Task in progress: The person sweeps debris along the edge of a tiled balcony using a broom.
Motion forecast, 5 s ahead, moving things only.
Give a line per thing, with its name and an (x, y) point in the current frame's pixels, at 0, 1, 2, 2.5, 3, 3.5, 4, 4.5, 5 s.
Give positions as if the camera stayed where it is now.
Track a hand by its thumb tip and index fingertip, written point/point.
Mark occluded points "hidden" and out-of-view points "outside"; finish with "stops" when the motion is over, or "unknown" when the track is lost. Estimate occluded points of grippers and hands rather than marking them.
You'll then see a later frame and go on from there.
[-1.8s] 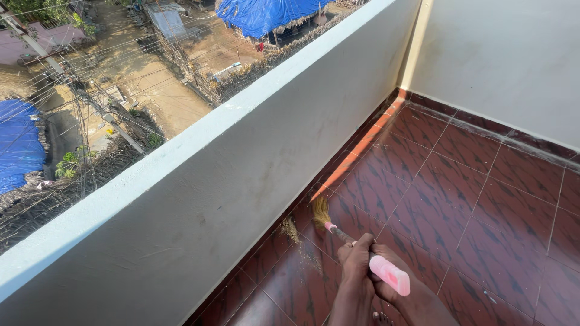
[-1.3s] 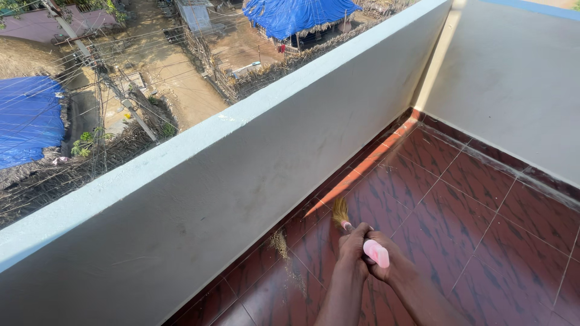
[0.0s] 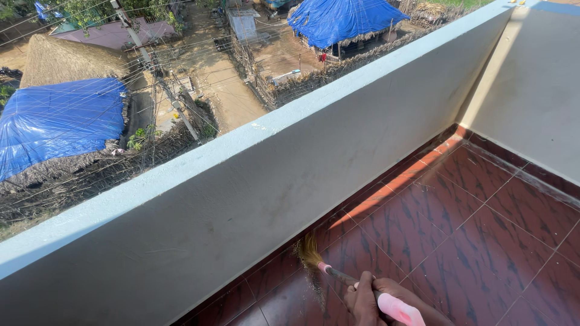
grass broom with pink-ended handle: (337, 274) (370, 227) (318, 282) (304, 301) (320, 317) outside outside outside (282, 323)
left hand: (367, 274)/(367, 281) (385, 217)/(385, 222) (334, 274)/(332, 282) (320, 299)/(322, 302) (329, 319)/(331, 324) outside outside outside outside
right hand: (369, 283)/(363, 289) (378, 223)/(375, 226) (328, 282)/(322, 288) (305, 309)/(298, 312) (321, 325)/outside outside outside outside outside

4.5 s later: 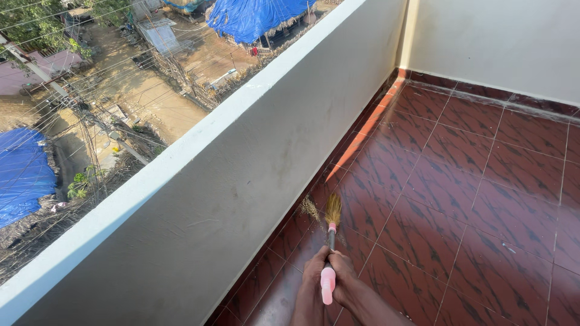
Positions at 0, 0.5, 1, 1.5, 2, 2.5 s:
grass broom with pink-ended handle: (332, 238) (328, 222) (349, 193) (352, 158) (337, 137) (339, 131)
left hand: (326, 248)/(333, 257) (340, 221)/(341, 225) (372, 174)/(370, 183) (371, 123)/(369, 134) (340, 98)/(345, 106) (333, 99)/(338, 104)
right hand: (321, 254)/(316, 257) (329, 226)/(325, 230) (367, 185)/(367, 188) (371, 139)/(372, 143) (342, 113)/(345, 116) (336, 117)/(338, 118)

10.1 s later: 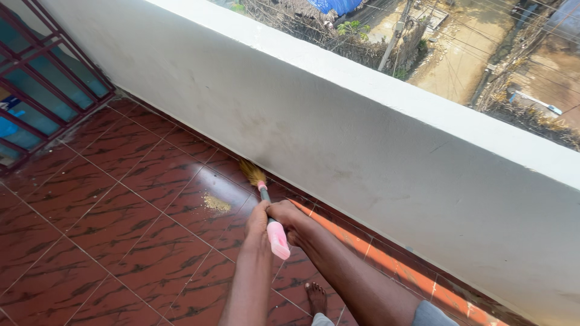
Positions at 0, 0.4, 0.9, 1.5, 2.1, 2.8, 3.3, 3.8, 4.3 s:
grass broom with pink-ended handle: (265, 196) (263, 220) (269, 198) (268, 219) (264, 210) (225, 204) (242, 204) (236, 208) (254, 205)
right hand: (268, 213)/(264, 218) (266, 238)/(263, 243) (282, 224)/(276, 226) (271, 240)/(268, 242) (265, 225)/(264, 231) (231, 216)/(230, 221) (237, 215)/(237, 220) (240, 224)/(240, 228) (248, 224)/(248, 228)

